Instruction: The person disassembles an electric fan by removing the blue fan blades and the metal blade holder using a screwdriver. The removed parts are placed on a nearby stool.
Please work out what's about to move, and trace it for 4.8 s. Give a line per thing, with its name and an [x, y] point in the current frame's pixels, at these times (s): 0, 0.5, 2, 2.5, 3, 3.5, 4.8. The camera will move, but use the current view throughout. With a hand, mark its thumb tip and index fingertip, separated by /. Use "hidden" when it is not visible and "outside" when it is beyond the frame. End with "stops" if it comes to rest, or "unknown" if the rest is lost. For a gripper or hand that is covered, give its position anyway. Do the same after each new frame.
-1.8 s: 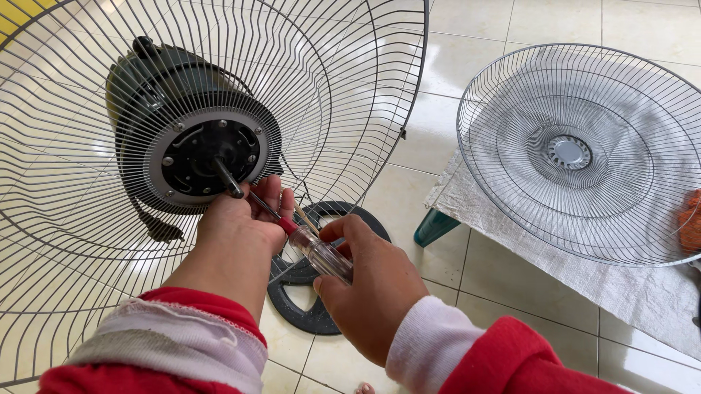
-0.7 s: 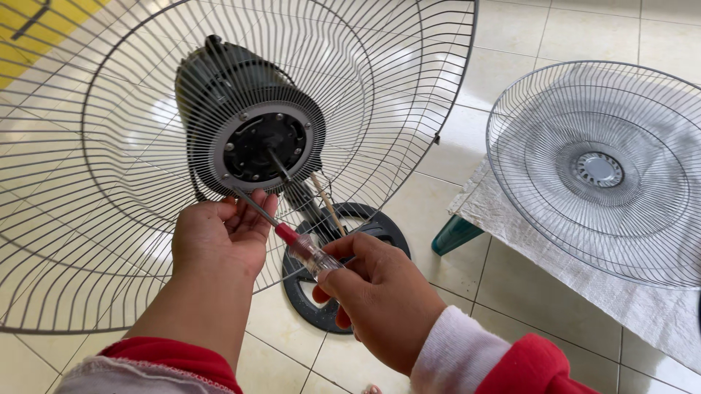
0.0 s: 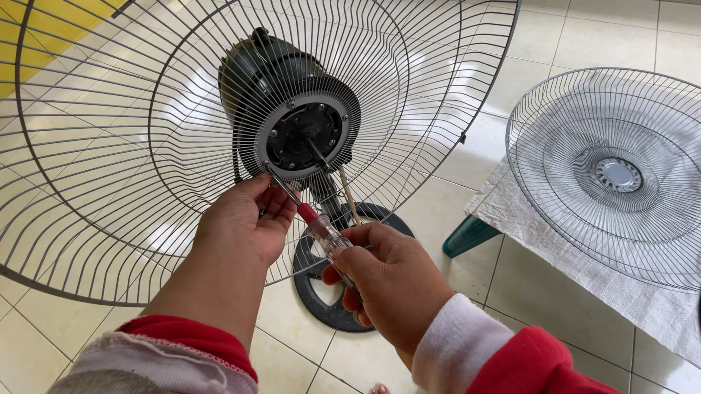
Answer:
screwdriver with clear and red handle: [328, 238] [322, 236] [309, 238] [303, 236] [309, 236] [309, 237] [301, 241]
left hand: [257, 177]/[265, 178] [258, 172]/[264, 175] [260, 166]/[270, 169] [265, 163]/[275, 168] [270, 163]/[278, 168] [273, 164]/[279, 170] [278, 164]/[287, 172]
right hand: [334, 245]/[331, 248] [327, 242]/[323, 250] [317, 244]/[312, 252] [304, 243]/[305, 257] [312, 257]/[323, 252] [314, 254]/[329, 249] [310, 253]/[300, 274]

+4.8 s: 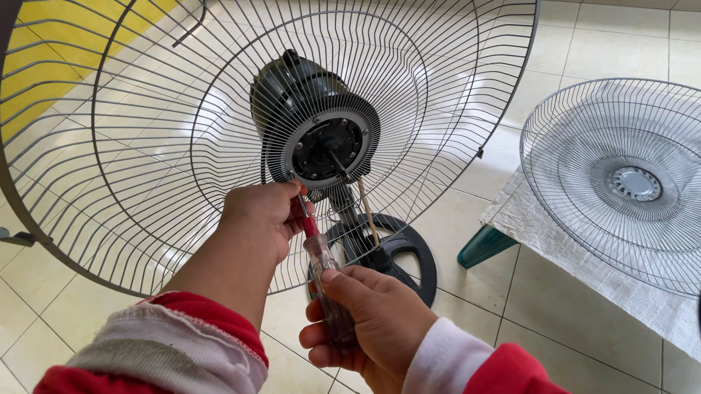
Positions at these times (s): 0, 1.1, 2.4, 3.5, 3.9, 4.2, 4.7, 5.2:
screwdriver with clear and red handle: [320, 256] [338, 251] [325, 265] [343, 253] [347, 257] [346, 261] [348, 260] [345, 255]
right hand: [328, 268]/[318, 289] [325, 275]/[356, 268] [324, 275]/[325, 285] [342, 272]/[364, 265] [347, 281]/[363, 270] [342, 275]/[350, 280] [345, 290]/[363, 272] [350, 273]/[353, 272]

